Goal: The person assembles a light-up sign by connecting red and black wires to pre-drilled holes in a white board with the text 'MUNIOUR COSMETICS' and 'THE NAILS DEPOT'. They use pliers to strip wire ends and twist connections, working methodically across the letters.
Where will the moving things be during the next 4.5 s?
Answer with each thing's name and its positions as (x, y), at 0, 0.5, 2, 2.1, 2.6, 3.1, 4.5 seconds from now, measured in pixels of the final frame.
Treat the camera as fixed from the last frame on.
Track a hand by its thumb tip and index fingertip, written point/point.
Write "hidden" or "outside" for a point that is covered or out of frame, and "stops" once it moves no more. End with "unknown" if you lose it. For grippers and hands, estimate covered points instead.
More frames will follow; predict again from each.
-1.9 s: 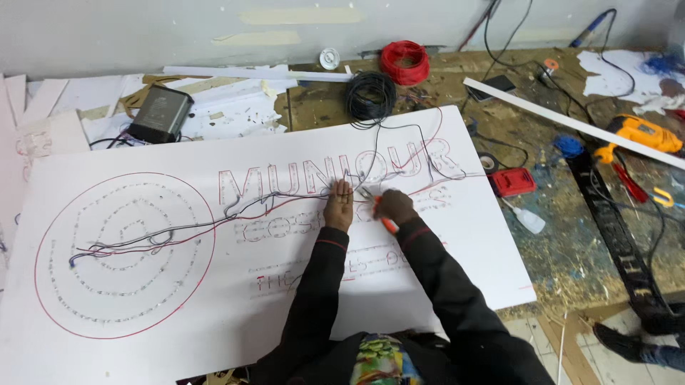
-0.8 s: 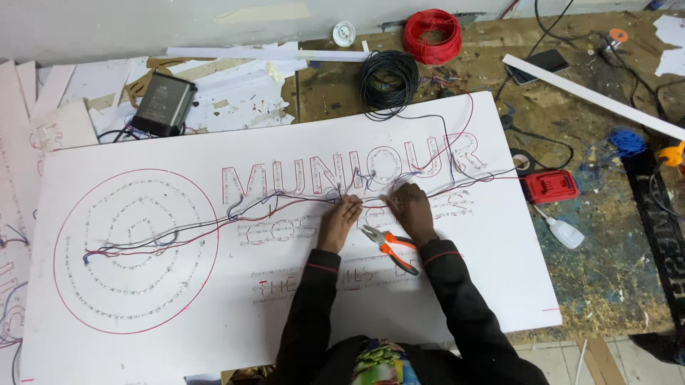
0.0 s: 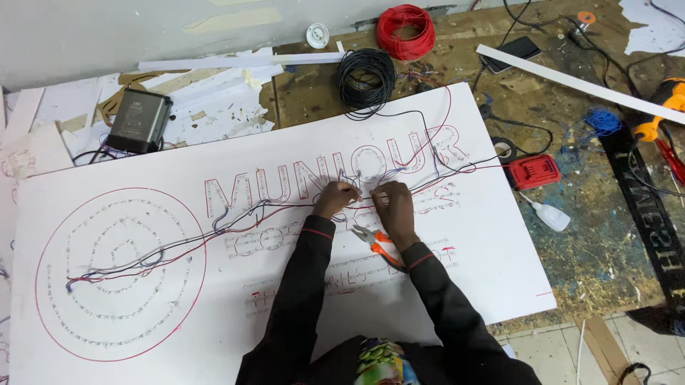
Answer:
left hand: (365, 192)/(367, 191) (365, 190)/(368, 188) (370, 171)/(369, 181) (375, 173)/(371, 184) (370, 170)/(366, 177) stops
right hand: (369, 192)/(373, 194) (361, 198)/(361, 202) (357, 198)/(352, 197) (358, 196)/(354, 196) (357, 194)/(358, 197) (361, 189)/(360, 193) (353, 185)/(357, 184)

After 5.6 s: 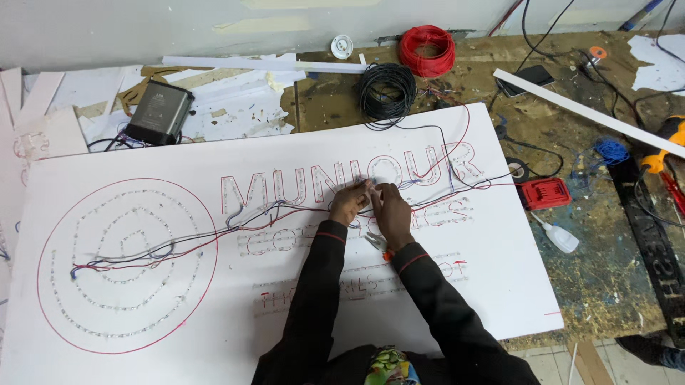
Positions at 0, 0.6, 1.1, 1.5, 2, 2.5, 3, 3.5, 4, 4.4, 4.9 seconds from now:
left hand: (379, 176)/(379, 178) (377, 175)/(377, 177) (382, 175)/(381, 177) (379, 175)/(377, 175) (379, 174)/(378, 175) (382, 173)/(378, 174) (359, 191)/(361, 186) (362, 214)/(360, 211) (367, 200)/(373, 198) stops
right hand: (369, 190)/(375, 190) (367, 193)/(380, 177) (373, 188)/(381, 190) (365, 190)/(374, 178) (373, 196)/(380, 198) (376, 192)/(373, 193) (370, 196)/(366, 207) (371, 205)/(368, 206) (365, 203)/(363, 202) (365, 205)/(363, 205) (366, 206)/(362, 207)

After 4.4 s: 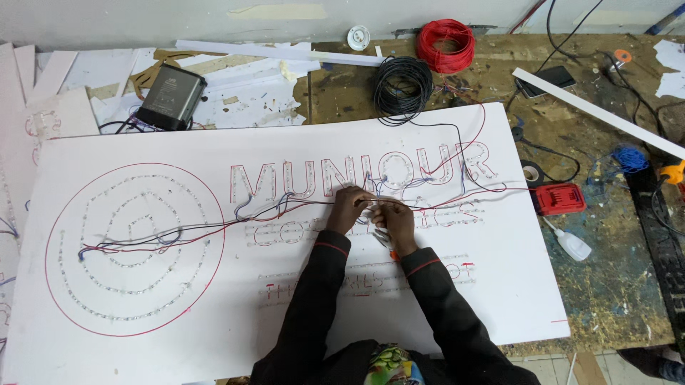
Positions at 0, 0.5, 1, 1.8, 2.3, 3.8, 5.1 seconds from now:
right hand: (377, 202)/(375, 202) (377, 203)/(373, 204) (378, 203)/(373, 205) (386, 201)/(381, 208) (394, 196)/(390, 208) (370, 206)/(370, 204) (379, 191)/(375, 195)

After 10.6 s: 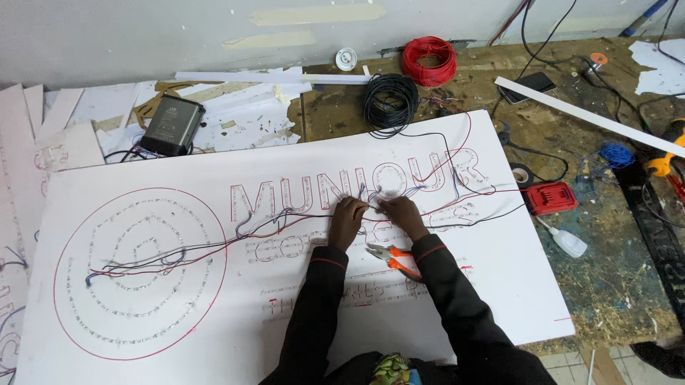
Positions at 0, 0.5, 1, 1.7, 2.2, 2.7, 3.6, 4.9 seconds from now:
left hand: (374, 204)/(374, 204) (372, 203)/(373, 204) (371, 202)/(376, 202) (373, 210)/(375, 205) (387, 217)/(381, 215) (383, 223)/(381, 220) (387, 224)/(388, 225) (384, 213)/(382, 213)
right hand: (374, 202)/(380, 217) (367, 201)/(369, 205) (373, 201)/(377, 213) (397, 221)/(403, 210) (393, 275)/(402, 266) (409, 237)/(413, 228) (420, 205)/(417, 206) (389, 268)/(401, 266)

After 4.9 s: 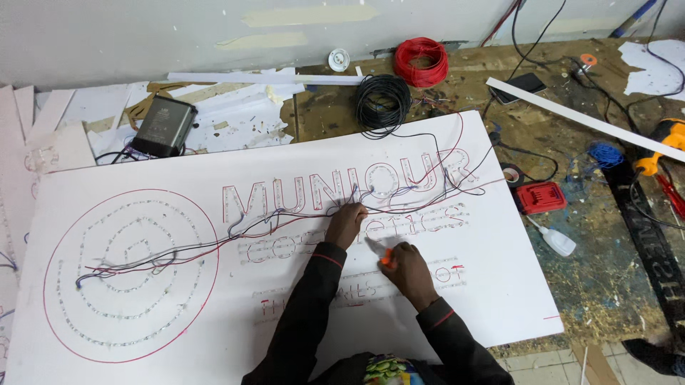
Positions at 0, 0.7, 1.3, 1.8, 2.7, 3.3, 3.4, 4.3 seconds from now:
orange-handled pliers: (386, 256) (374, 231) (380, 242) (378, 232) (372, 224) (372, 222) (372, 223) (369, 216)
right hand: (380, 268)/(392, 267) (376, 242)/(371, 237) (379, 247)/(376, 254) (363, 232)/(380, 235) (359, 229)/(374, 226) (374, 235)/(382, 226) (379, 230)/(386, 225) (381, 209)/(387, 214)

